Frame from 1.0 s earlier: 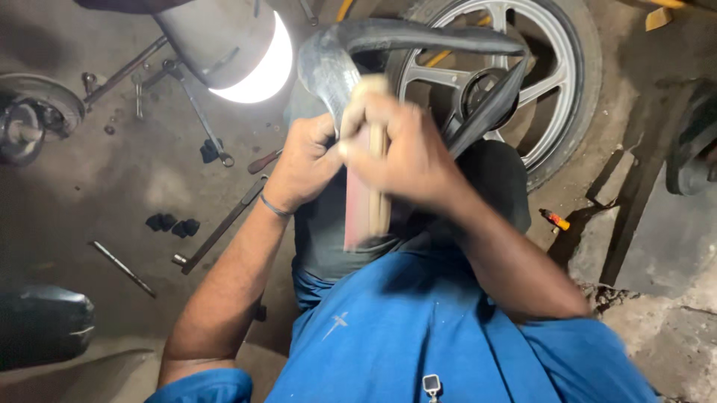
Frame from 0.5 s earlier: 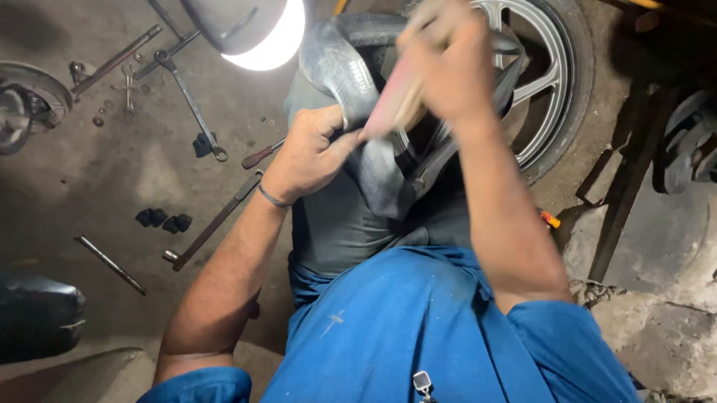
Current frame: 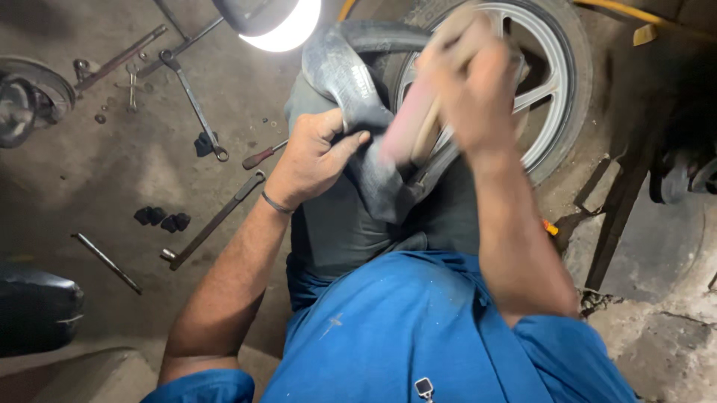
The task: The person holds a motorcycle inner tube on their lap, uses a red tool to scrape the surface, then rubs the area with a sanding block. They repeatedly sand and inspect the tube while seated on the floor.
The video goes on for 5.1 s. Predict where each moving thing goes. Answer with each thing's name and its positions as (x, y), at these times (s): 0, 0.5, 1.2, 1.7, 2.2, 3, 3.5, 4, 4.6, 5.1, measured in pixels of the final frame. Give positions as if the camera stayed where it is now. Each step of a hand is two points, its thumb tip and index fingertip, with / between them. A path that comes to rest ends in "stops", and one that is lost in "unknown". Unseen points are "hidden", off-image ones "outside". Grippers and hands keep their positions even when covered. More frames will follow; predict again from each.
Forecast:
black rubber inner tube: (363, 106) (341, 84) (354, 100) (364, 97) (350, 79) (358, 97) (364, 105) (356, 102) (353, 105) (356, 128)
wooden sanding block with red sandpaper: (428, 92) (367, 149) (459, 65) (444, 48) (369, 153) (390, 106) (435, 62) (392, 152) (431, 56) (402, 157)
left hand: (362, 134)/(371, 121) (363, 137)/(362, 128) (355, 128)/(359, 118) (361, 128)/(368, 103) (358, 128)/(365, 110) (358, 132)/(357, 129) (356, 132)/(361, 126) (356, 131)/(354, 125) (349, 132)/(361, 116) (351, 110)/(357, 114)
right hand: (427, 48)/(439, 45) (376, 81)/(383, 72) (459, 48)/(472, 49) (419, 26)/(430, 25) (404, 65)/(417, 62) (400, 74)/(410, 67) (433, 38)/(435, 34) (409, 95)/(407, 84) (425, 29)/(420, 31) (382, 121)/(384, 127)

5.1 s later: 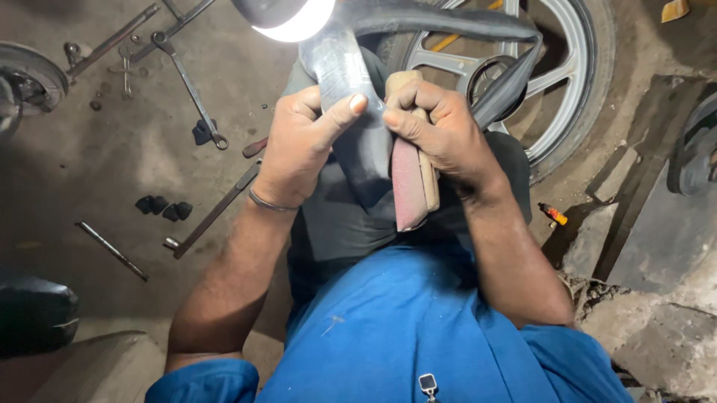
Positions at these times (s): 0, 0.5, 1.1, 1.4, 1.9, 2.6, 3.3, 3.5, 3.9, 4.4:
black rubber inner tube: (364, 121) (358, 113) (363, 121) (360, 114) (356, 115) (368, 107) (365, 107) (349, 84) (350, 90) (367, 108)
wooden sanding block with red sandpaper: (412, 152) (408, 154) (412, 153) (413, 145) (399, 145) (446, 64) (436, 74) (374, 156) (381, 129) (434, 63)
left hand: (360, 102)/(366, 106) (338, 91)/(362, 92) (347, 105)/(365, 106) (376, 148)/(376, 123) (366, 145)/(370, 133) (372, 135)/(375, 125) (369, 133)/(367, 126) (369, 134)/(357, 133) (365, 134)/(358, 130) (363, 135)/(366, 127)
right hand: (392, 114)/(394, 121) (385, 117)/(391, 120) (392, 116)/(393, 120) (401, 117)/(403, 120) (388, 122)/(390, 117) (425, 15)/(440, 33) (426, 42)/(430, 47) (391, 67)/(402, 58) (387, 105)/(391, 102) (436, 34)/(432, 39)

